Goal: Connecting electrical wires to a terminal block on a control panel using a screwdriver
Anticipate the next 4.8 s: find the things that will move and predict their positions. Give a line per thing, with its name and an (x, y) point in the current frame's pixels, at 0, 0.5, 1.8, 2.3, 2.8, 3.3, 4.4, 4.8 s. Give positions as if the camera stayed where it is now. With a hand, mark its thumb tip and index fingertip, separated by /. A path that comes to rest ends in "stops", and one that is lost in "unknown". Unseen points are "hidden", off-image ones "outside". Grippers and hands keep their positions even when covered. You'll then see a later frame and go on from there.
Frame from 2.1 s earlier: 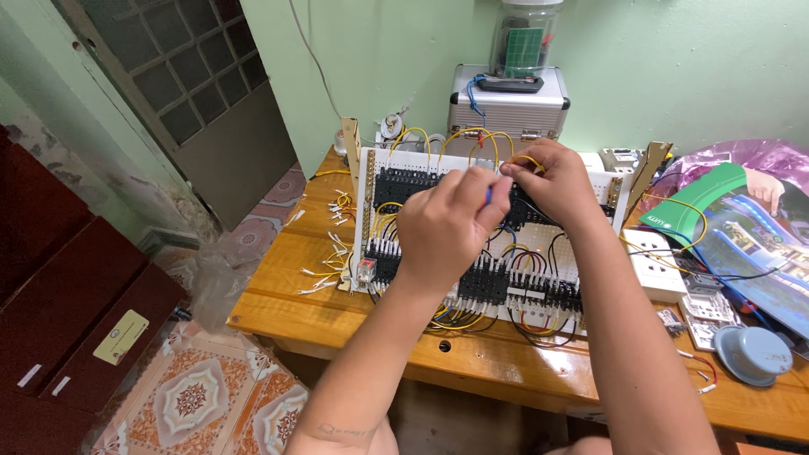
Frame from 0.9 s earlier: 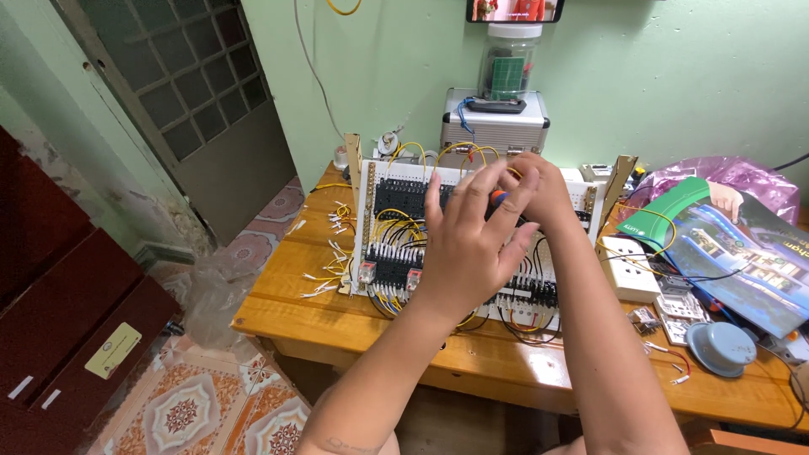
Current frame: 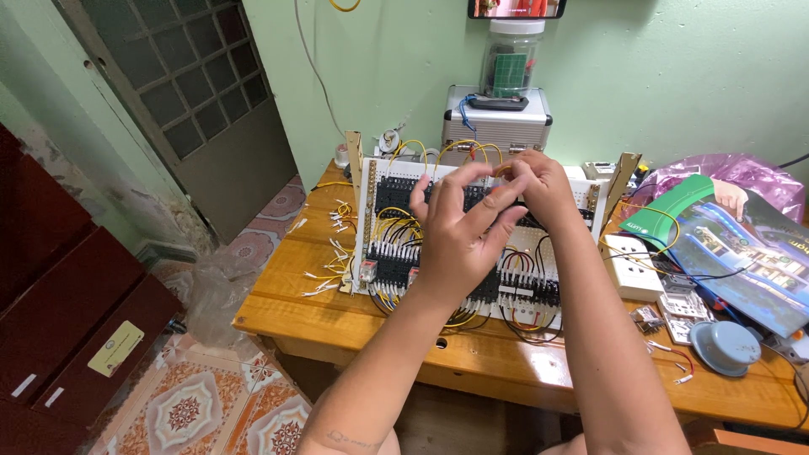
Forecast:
blue and orange screwdriver: (493, 193) (490, 191) (481, 182) (491, 201) (500, 219) (503, 200) (506, 195) (508, 193)
short yellow jumper wire: (503, 167) (500, 168) hidden hidden (498, 151) (516, 162) (507, 157) (510, 158)
left hand: (519, 210)/(523, 180) (506, 206)/(519, 181) (512, 207)/(507, 164) (500, 209)/(518, 172) (506, 218)/(523, 191) (519, 218)/(540, 190) (529, 204)/(536, 182) (533, 208)/(538, 185)
right hand: (512, 165)/(498, 174) (514, 164)/(497, 174) (506, 160)/(497, 176) (508, 163)/(499, 174) (503, 161)/(503, 168) (533, 185)/(530, 178) (511, 180)/(512, 170) (513, 184)/(512, 174)

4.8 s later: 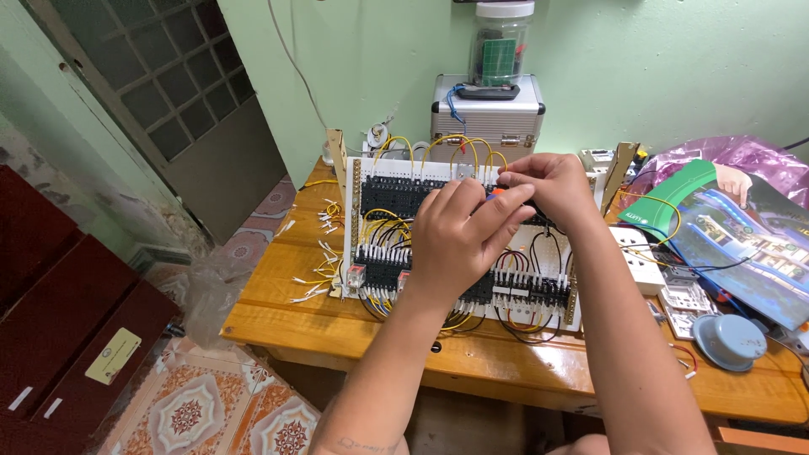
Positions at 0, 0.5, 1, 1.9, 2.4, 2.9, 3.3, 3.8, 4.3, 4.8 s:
blue and orange screwdriver: (494, 197) (492, 193) (511, 209) (506, 201) (502, 203) stops
left hand: (522, 213)/(527, 188) (509, 204)/(533, 174) (533, 216)/(536, 175) (536, 222)/(523, 212) (533, 215)/(506, 205) (506, 220)/(494, 171) (519, 201)/(499, 198) (519, 207)/(502, 183) (505, 225)/(508, 170) (520, 209)/(505, 181)

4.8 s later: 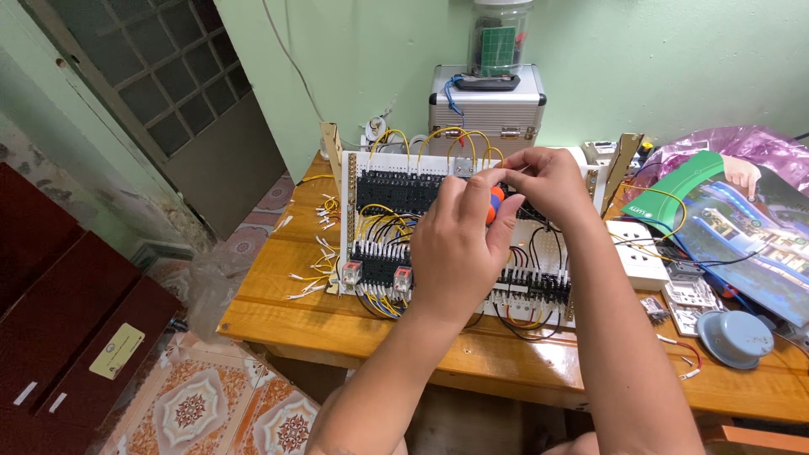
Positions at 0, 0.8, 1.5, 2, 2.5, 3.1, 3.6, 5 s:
left hand: (516, 201)/(500, 173) (524, 225)/(549, 185) (511, 219)/(525, 190) (498, 219)/(517, 179) (513, 220)/(537, 184) (511, 212)/(531, 193) (511, 210)/(522, 178) (518, 208)/(530, 180)
right hand: (502, 179)/(502, 168) (503, 168)/(504, 169) stops

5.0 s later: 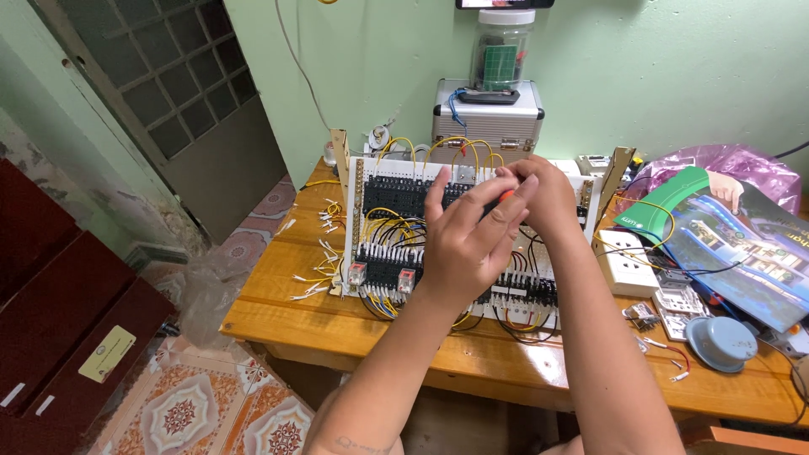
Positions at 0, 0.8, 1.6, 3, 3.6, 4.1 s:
blue and orange screwdriver: (507, 196) (502, 203) (259, 293) (290, 218) (365, 237) (448, 284)
white jumper wire: (310, 294) (310, 294) hidden (324, 246) (410, 218) (518, 289)
left hand: (523, 212)/(536, 185) (500, 219)/(499, 193) (301, 236)/(294, 238) (286, 196)/(282, 202) (380, 200)/(370, 207) (483, 287)/(470, 294)
right hand: (500, 174)/(501, 180) (500, 174)/(503, 177) (585, 183)/(585, 178) (696, 303)/(679, 289) (514, 298)/(526, 241) (506, 296)/(506, 289)

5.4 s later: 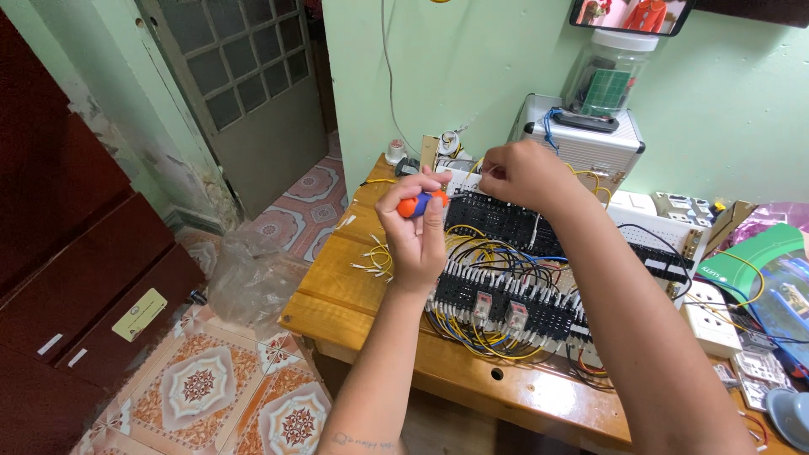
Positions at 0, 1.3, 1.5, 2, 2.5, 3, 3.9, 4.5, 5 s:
blue and orange screwdriver: (422, 203) (461, 197) (454, 204) (445, 208) (452, 206) (457, 197) (455, 206) (452, 202) (460, 202)
white jumper wire: (536, 225) (506, 184) (502, 186) (503, 191) (501, 190) (514, 225) stops
left hand: (437, 197)/(422, 191) (469, 199)/(464, 179) (458, 210)/(452, 169) (463, 206)/(438, 182) (463, 204)/(448, 169) (463, 201)/(464, 167) (456, 209)/(454, 190) (449, 214)/(451, 182) (467, 213)/(455, 187)
right hand: (483, 181)/(488, 177) (477, 179)/(470, 177) (472, 172)/(466, 177) (474, 174)/(472, 180) (468, 182)/(468, 183) stops

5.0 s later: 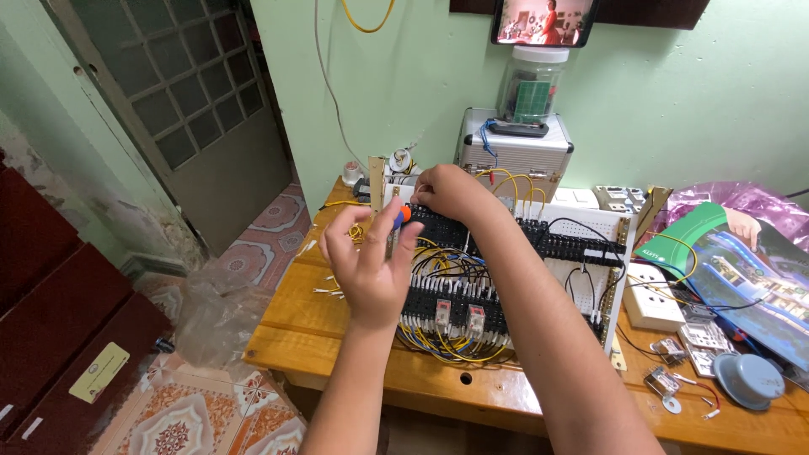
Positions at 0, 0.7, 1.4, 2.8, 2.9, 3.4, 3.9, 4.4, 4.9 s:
blue and orange screwdriver: (401, 216) (403, 214) (402, 212) (391, 212) (391, 215) (392, 210) (389, 204) (418, 222) (468, 219)
white jumper wire: (466, 236) (468, 238) (468, 240) (469, 240) (470, 240) (471, 240) (468, 226) (464, 196) (459, 168)
left hand: (409, 225)/(393, 202) (428, 229)/(400, 192) (402, 220)/(402, 197) (413, 221)/(374, 178) (398, 217)/(377, 184) (396, 219)/(382, 187) (388, 215)/(380, 185) (419, 233)/(408, 202) (465, 230)/(467, 200)
right hand: (415, 200)/(418, 199) (416, 201)/(420, 198) (417, 200)/(419, 198) (419, 200)/(419, 198) (419, 199)/(419, 198) (419, 199)/(419, 197) (430, 188)/(430, 186) (507, 210)/(502, 205) (487, 201)/(489, 190)

